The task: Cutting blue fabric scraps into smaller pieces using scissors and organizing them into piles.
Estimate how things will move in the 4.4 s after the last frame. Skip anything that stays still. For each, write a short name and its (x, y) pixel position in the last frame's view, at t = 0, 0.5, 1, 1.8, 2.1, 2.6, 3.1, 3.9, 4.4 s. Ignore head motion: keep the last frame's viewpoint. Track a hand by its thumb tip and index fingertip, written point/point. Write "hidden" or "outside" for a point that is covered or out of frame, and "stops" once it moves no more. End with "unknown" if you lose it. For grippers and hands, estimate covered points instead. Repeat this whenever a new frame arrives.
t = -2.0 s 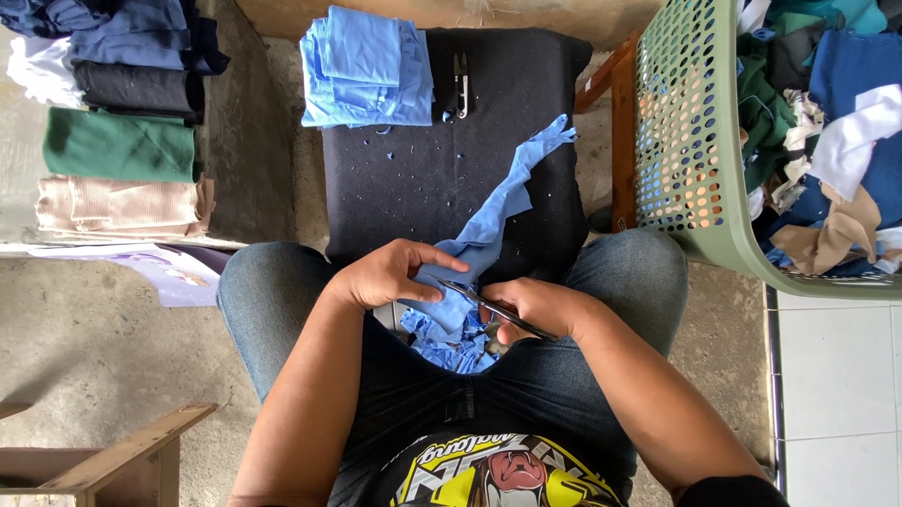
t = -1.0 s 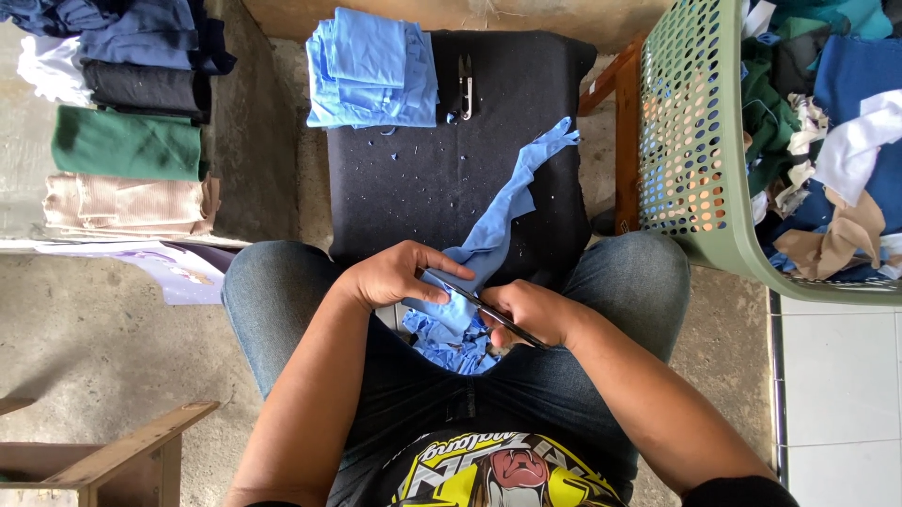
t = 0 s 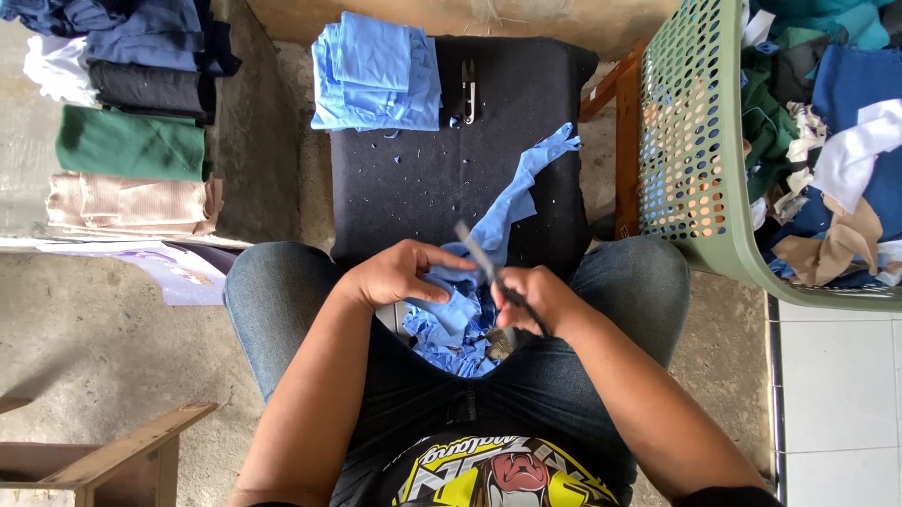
black-handled scissors: (500, 283) (556, 236) (558, 222) stops
wide light blue fabric scrap: (503, 218) (522, 205) (541, 177) (541, 177) (541, 177) (541, 177) (541, 177) (508, 215) (521, 212)
folded light blue fabric scrap with tail: hidden (433, 285) (436, 266) (457, 220) (447, 240) (456, 249) (452, 245) (414, 221) (409, 191)
left hand: (453, 303)/(478, 265) (432, 283)/(455, 240) (436, 256)/(444, 208) (468, 285)/(461, 270) (465, 265)/(456, 267) (471, 276)/(460, 275) (457, 272)/(449, 275) (417, 185)/(418, 203) (396, 182)/(395, 171)
right hand: (489, 325)/(500, 306) (538, 254)/(560, 255) (451, 311)/(460, 256) (463, 215)/(467, 228) (450, 274)/(486, 285) (516, 350)/(517, 313) (499, 247)/(484, 204) (520, 226)/(496, 192) (513, 216)/(499, 198)

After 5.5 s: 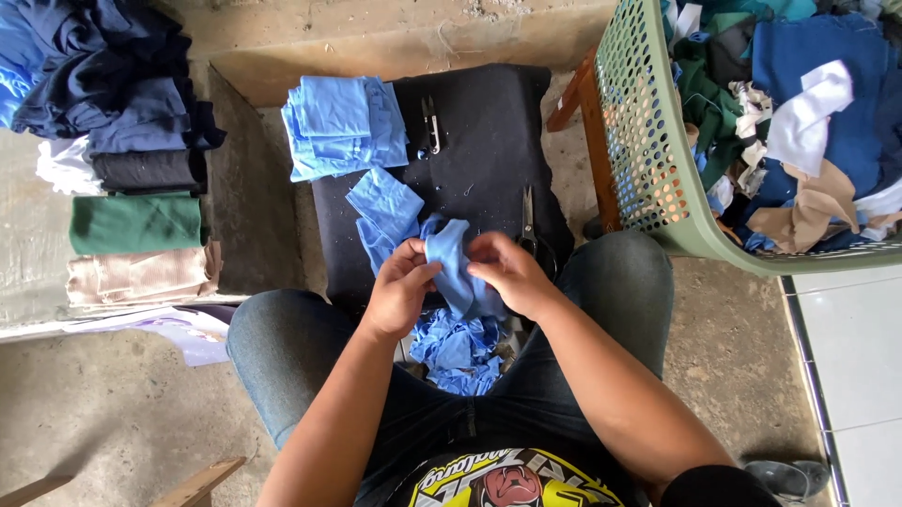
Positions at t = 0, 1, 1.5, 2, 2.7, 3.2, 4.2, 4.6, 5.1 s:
wide light blue fabric scrap: (454, 265) (452, 288) (449, 265) (450, 268) (447, 293) (426, 279) (443, 262) stops
left hand: (438, 265)/(435, 255) (443, 276)/(445, 255) (439, 282)/(437, 255) (461, 296)/(448, 261) (449, 268)/(437, 257) (432, 265)/(435, 262) (415, 245)/(424, 253) (407, 249)/(416, 255) (430, 266)/(406, 220)
right hand: (468, 269)/(471, 245) (469, 277)/(474, 271) (469, 292)/(480, 294) (469, 303)/(478, 302) (477, 290)/(485, 295) (452, 292)/(460, 293) (499, 232)/(510, 216) (497, 233)/(505, 221) (480, 247)/(490, 230)

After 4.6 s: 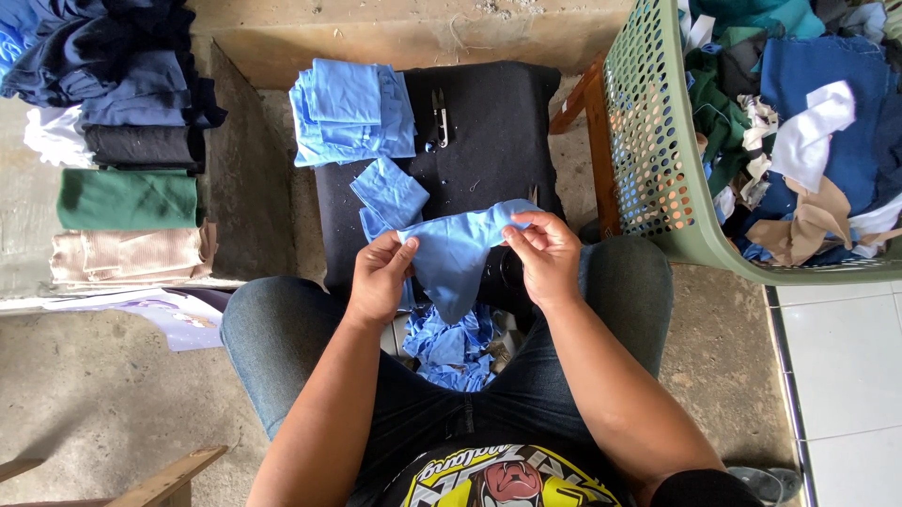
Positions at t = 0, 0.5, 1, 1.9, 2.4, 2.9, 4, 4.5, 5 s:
black-handled scissors: (534, 197) (534, 197) (534, 197) (534, 197) (534, 197) (534, 197) (527, 238) (518, 244) (477, 307)
wide light blue fabric scrap: (455, 253) (463, 254) (463, 283) (454, 268) (448, 284) (449, 283) (460, 290) (438, 288) (431, 286)
left hand: (414, 241)/(423, 248) (437, 259)/(415, 212) (465, 287)/(457, 274) (457, 282)/(461, 273) (443, 281)/(446, 256) (436, 280)/(435, 250) (434, 282)/(437, 259) (425, 282)/(425, 259) (423, 278)/(424, 249)
right hand: (505, 230)/(513, 219) (490, 243)/(501, 226) (468, 266)/(473, 222) (458, 253)/(464, 211) (468, 282)/(468, 271) (476, 279)/(474, 283) (516, 260)/(547, 236) (501, 252)/(540, 231) (501, 340)/(493, 279)

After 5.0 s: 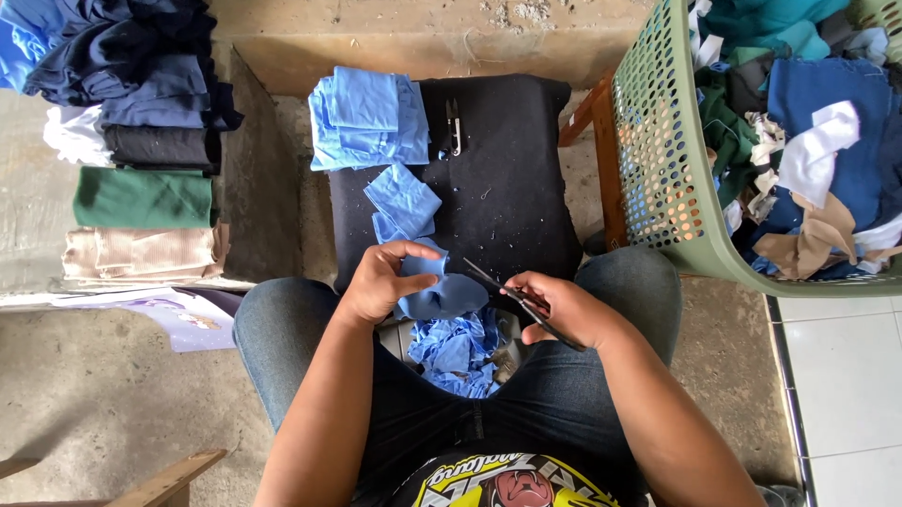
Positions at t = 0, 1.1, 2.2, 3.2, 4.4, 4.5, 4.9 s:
black-handled scissors: (519, 299) (486, 316) (478, 319) stops
left hand: (436, 282)/(438, 253) (441, 296)/(450, 260) (451, 303)/(464, 270) stops
right hand: (513, 345)/(505, 284) (483, 349)/(473, 294) (467, 347)/(466, 311) (466, 332)/(468, 319) (463, 335)/(474, 329) stops

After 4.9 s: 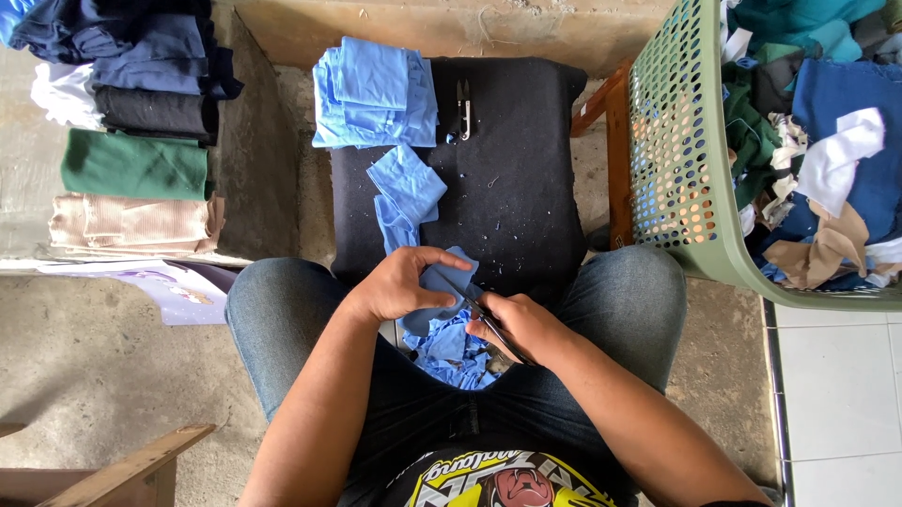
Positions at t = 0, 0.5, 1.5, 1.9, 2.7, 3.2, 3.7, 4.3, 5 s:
black-handled scissors: (486, 317) (486, 315) (482, 311) (483, 314) (485, 313) (485, 313) (483, 314) (483, 313) (531, 266)
right hand: (465, 328)/(475, 320) (465, 327)/(478, 319) (467, 334)/(475, 323) (465, 334)/(477, 323) (467, 329)/(480, 321) (473, 351)/(478, 325) (472, 354)/(474, 324) (470, 349)/(478, 322) (501, 278)/(509, 262)

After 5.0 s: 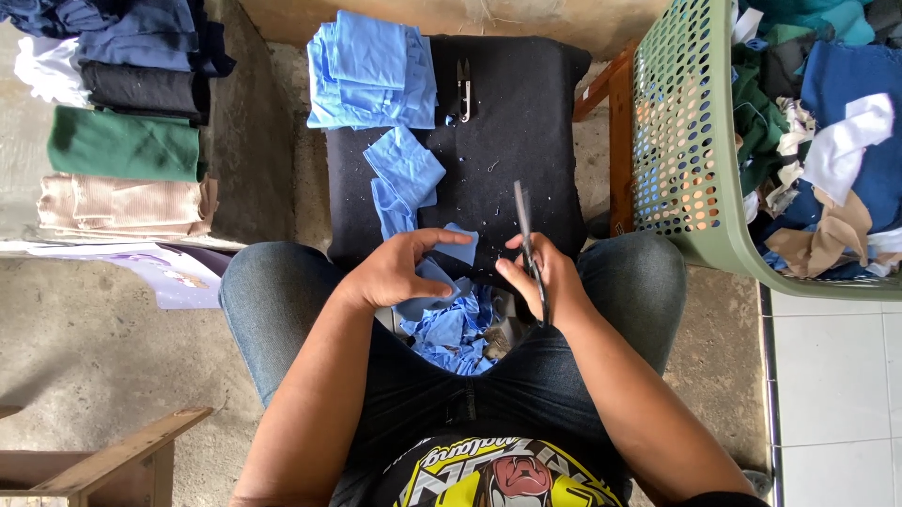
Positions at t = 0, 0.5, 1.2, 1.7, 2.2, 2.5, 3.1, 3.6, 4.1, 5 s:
black-handled scissors: (530, 251) (559, 225) (551, 202) (549, 210) stops
wide light blue fabric scrap: (428, 279) (443, 329) (437, 311) (443, 298) (451, 266) (474, 244) (460, 233) (452, 254) (452, 304) (426, 277)
small narrow light blue fabric strip: (458, 242) (517, 248) (507, 194) stops
left hand: (450, 294)/(473, 236) (481, 332)/(516, 291) (458, 327)/(488, 286) (461, 310)/(483, 272) (421, 207)/(406, 191) (474, 249)/(472, 243) (440, 226)/(449, 222) (458, 261)/(463, 200) (434, 295)/(480, 272) (378, 251)/(379, 243)
right hand: (500, 263)/(508, 247) (517, 238)/(533, 218) (536, 219)/(562, 207) (473, 322)/(456, 261) (460, 276)/(458, 277) (481, 239)/(481, 239) (485, 243)/(495, 192) (483, 238)/(504, 189) (476, 288)/(478, 273) (488, 311)/(502, 306)

